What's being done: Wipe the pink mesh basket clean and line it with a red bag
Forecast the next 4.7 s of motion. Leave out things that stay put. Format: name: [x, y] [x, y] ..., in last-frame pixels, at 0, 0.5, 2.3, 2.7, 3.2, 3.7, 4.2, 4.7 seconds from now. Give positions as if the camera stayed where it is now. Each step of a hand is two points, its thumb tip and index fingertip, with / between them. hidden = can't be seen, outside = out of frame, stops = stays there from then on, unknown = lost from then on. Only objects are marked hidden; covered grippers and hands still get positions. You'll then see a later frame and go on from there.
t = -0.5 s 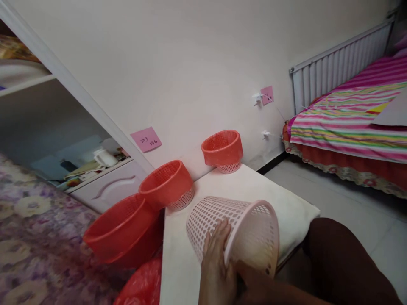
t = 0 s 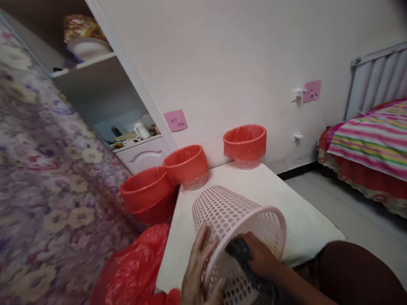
pink mesh basket: [237, 238] [245, 238] [264, 226] [265, 227] [248, 219] [247, 224] [248, 218] [251, 207]
dark gray cleaning cloth: [245, 261] [235, 275] hidden hidden [250, 262] [254, 215] [252, 244] [257, 225]
left hand: [220, 272]/[214, 241] [217, 278]/[206, 255] [246, 267]/[249, 224] [245, 264]/[250, 221] [227, 241]/[233, 213] [228, 240]/[233, 209] [231, 232]/[234, 202] [248, 237]/[234, 218]
right hand: [251, 263]/[238, 238] outside/[230, 269] unknown

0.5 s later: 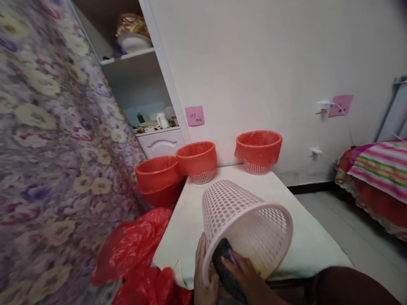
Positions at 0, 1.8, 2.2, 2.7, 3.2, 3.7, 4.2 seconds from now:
pink mesh basket: [243, 235] [264, 225] [266, 227] [249, 215] [248, 219] [250, 215] [254, 206]
dark gray cleaning cloth: [227, 267] hidden hidden [244, 256] [255, 217] [249, 243] [257, 226]
left hand: [211, 263]/[204, 240] [241, 259]/[251, 219] [240, 256]/[251, 217] [226, 231]/[236, 205] [227, 231]/[237, 202] [231, 224]/[239, 197] [246, 234]/[236, 212]

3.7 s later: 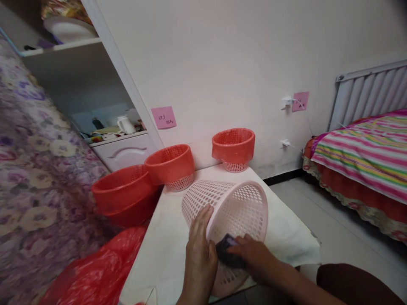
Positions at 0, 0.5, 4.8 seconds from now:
pink mesh basket: [225, 225] [230, 213] [231, 230]
dark gray cleaning cloth: [230, 252] [237, 232] [237, 239]
left hand: [205, 240]/[212, 207] [224, 246]/[211, 224] [221, 256]/[228, 224]
right hand: [245, 263]/[227, 248] [250, 248]/[232, 227] [242, 243]/[229, 234]

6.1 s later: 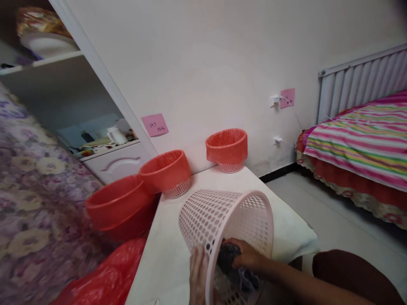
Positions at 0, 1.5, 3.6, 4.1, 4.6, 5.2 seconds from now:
pink mesh basket: hidden hidden [205, 238] [207, 237] [209, 235] [215, 228]
dark gray cleaning cloth: [233, 264] [221, 261] hidden hidden [224, 238] [230, 255]

